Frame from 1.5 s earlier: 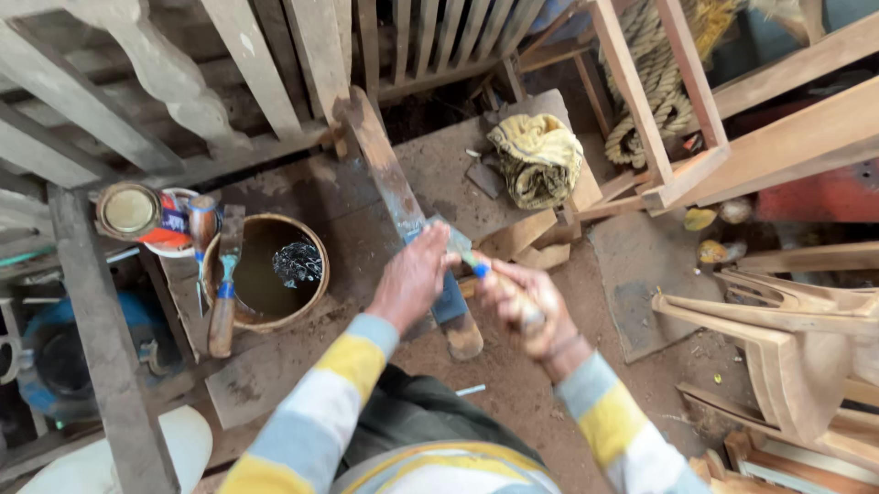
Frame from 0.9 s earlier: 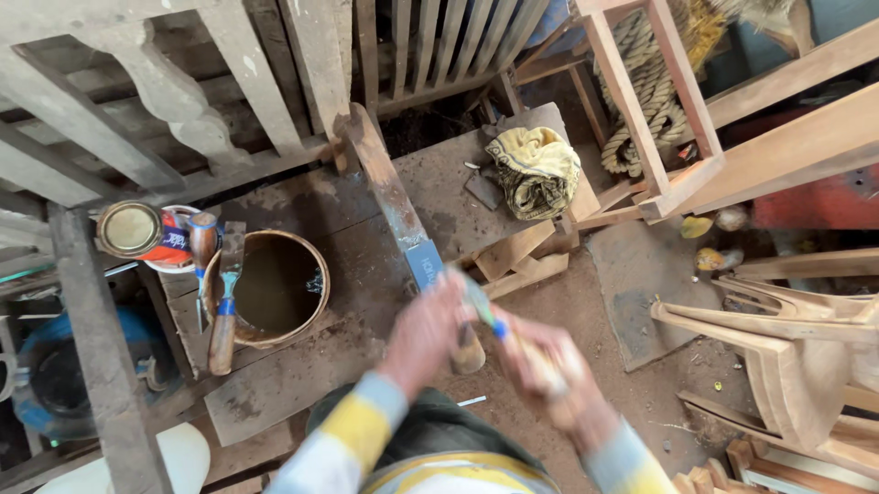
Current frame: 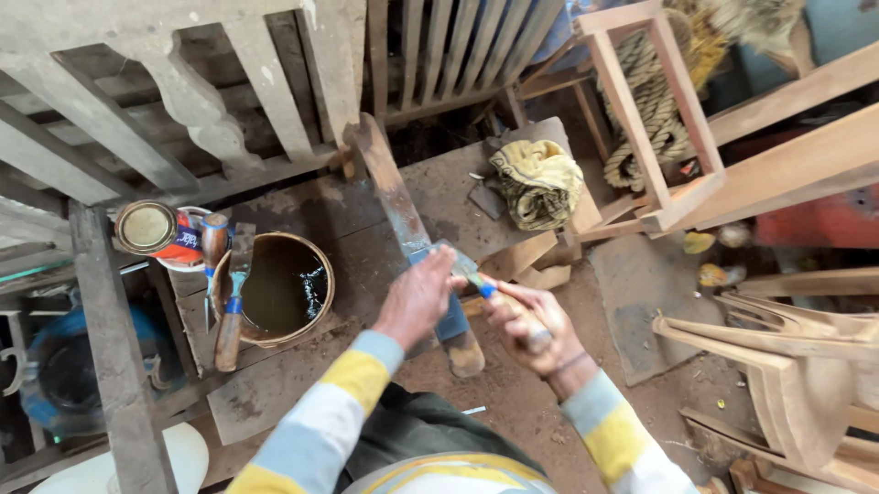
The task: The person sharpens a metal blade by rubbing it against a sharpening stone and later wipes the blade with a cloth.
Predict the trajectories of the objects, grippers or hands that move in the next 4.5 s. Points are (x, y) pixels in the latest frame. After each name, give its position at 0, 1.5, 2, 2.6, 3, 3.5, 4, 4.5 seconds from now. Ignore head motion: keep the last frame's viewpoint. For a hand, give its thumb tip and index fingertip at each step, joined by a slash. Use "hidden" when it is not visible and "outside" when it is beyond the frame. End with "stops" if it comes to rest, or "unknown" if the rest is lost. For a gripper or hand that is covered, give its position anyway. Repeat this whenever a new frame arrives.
wide chisel with wooden handle: (488, 290) (475, 296) (473, 317) (452, 286) (462, 314) (471, 301) (493, 331) (505, 360)
left hand: (455, 287)/(450, 263) (445, 283)/(435, 253) (437, 306)/(439, 285) (418, 276)/(412, 252) (426, 309)/(429, 302) (366, 280)/(351, 235) (410, 331)/(428, 280) (431, 378)/(447, 318)
right hand: (506, 287)/(480, 286) (494, 288)/(466, 281) (489, 310)/(459, 298) (467, 282)/(437, 273) (481, 307)/(450, 295) (481, 337)/(461, 288) (508, 356)/(480, 314) (511, 370)/(485, 339)

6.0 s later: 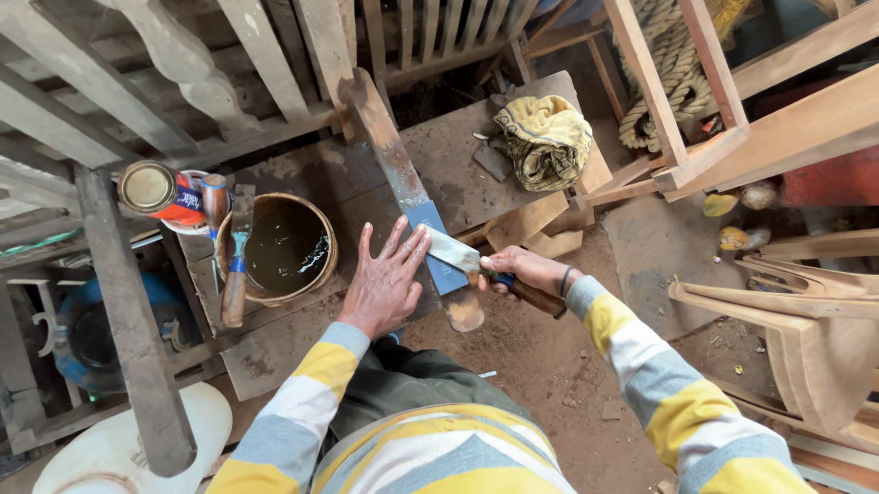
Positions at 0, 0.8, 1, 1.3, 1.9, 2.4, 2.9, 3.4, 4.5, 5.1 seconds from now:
wide chisel with wooden handle: (496, 273) (460, 206) (487, 266) (469, 220) (469, 209) (470, 213) (460, 206) (441, 192) (470, 215) (468, 238)
left hand: (414, 286)/(425, 235) (401, 217)/(389, 175) (437, 279)/(420, 231) (424, 229)/(403, 183) (430, 213)/(406, 168) (432, 219)/(410, 178) (417, 209)/(398, 174) (395, 187)/(379, 154) (421, 221)/(408, 186) (420, 239)/(407, 204)
right hand: (483, 261)/(483, 286) (459, 217)/(437, 194) (491, 284)/(465, 256) (469, 237)/(444, 207) (472, 227)/(446, 194) (474, 238)/(450, 208) (466, 236)/(444, 199) (450, 215)/(425, 181) (477, 239)/(451, 204) (467, 259)/(447, 228)

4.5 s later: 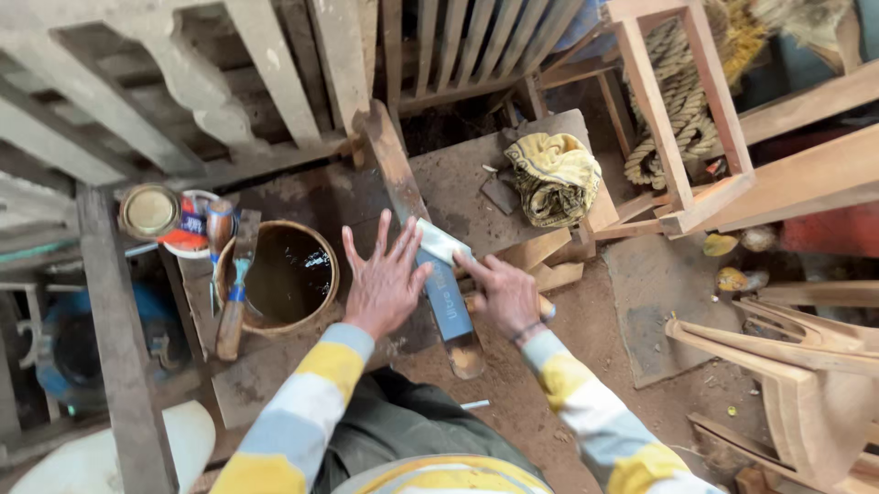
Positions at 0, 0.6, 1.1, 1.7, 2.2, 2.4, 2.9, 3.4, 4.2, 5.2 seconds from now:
wide chisel with wooden handle: (481, 272) (477, 296) (469, 279) (467, 296) (444, 285) (391, 296) (282, 314) (257, 314) (365, 305) (472, 323)
left hand: (431, 275)/(420, 236) (428, 293)/(416, 255) (415, 278)/(403, 240) (401, 304)/(398, 296) (358, 231)/(338, 191) (291, 230)/(283, 192) (168, 219)/(175, 180) (102, 198)/(112, 141) (251, 215)/(263, 212) (414, 315)/(410, 278)
right hand: (485, 294)/(462, 257) (474, 316)/(456, 284) (474, 300)/(449, 268) (468, 316)/(444, 283) (429, 260)/(412, 229) (394, 260)/(375, 238) (295, 277)/(275, 265) (280, 277)/(242, 260) (343, 281)/(343, 296) (462, 314)/(465, 304)

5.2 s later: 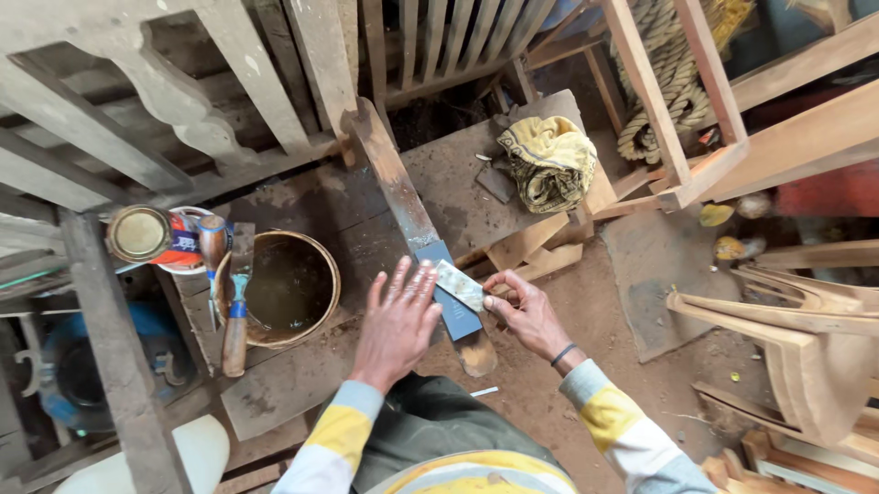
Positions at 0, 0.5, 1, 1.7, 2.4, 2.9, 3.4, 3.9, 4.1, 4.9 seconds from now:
wide chisel with wooden handle: (499, 309) (537, 322) (532, 320) (544, 353) (517, 302) (527, 339) (520, 347) (520, 350) (497, 272) (491, 276)
left hand: (440, 304)/(433, 267) (486, 332)/(472, 284) (492, 325)/(469, 270) (502, 364)/(474, 309) (473, 325)/(444, 278) (483, 357)/(454, 308) (487, 371)/(452, 316) (488, 373)/(454, 317) (456, 282)/(430, 240) (402, 214)/(353, 163)
right hand: (488, 299)/(489, 290) (522, 329)/(509, 307) (513, 318)/(499, 296) (516, 345)/(497, 319) (504, 307)/(480, 281) (507, 340)/(486, 317) (501, 341)/(478, 317) (504, 344)/(483, 324) (485, 273)/(459, 250) (474, 235)/(453, 214)

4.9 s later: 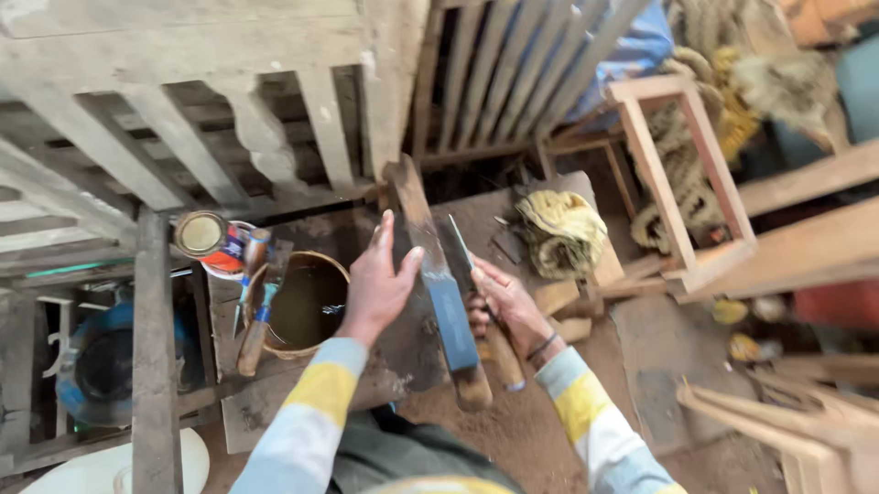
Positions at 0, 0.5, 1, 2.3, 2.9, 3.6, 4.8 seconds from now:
wide chisel with wooden handle: (488, 312) (493, 406) (509, 415) (523, 413) (510, 367) (505, 345) (523, 408)
left hand: (420, 249)/(388, 206) (475, 331)/(451, 262) (466, 380)/(479, 340) (496, 390)/(494, 359) (470, 358)/(489, 350) (473, 338)/(484, 316) (481, 376)/(492, 352)
right hand: (477, 275)/(461, 257) (503, 353)/(474, 352) (507, 367)/(501, 384) (525, 386)/(502, 367) (506, 347)/(487, 335) (502, 325)/(484, 327) (516, 383)/(493, 390)

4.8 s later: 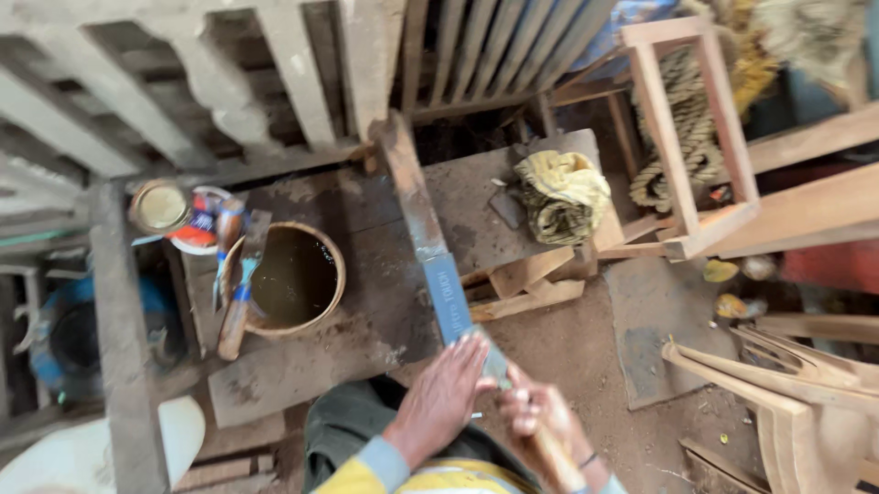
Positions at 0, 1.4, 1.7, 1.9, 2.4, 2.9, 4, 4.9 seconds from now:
wide chisel with wooden handle: (519, 401) (515, 371) (499, 317) (509, 373) (493, 376) (500, 371) (522, 362) (536, 446)
left hand: (476, 367)/(488, 342) (473, 371)/(498, 354) (464, 315)/(476, 299) (462, 371)/(490, 354) (456, 370)/(468, 351) (460, 367)/(479, 361) (454, 360)/(464, 312) (472, 381)/(443, 299)
right hand: (512, 371)/(487, 379) (514, 351)/(503, 347) (503, 307)/(487, 304) (507, 349)/(490, 336) (492, 366)/(471, 346) (505, 353)/(490, 348) (503, 362)/(482, 330) (543, 400)/(496, 375)

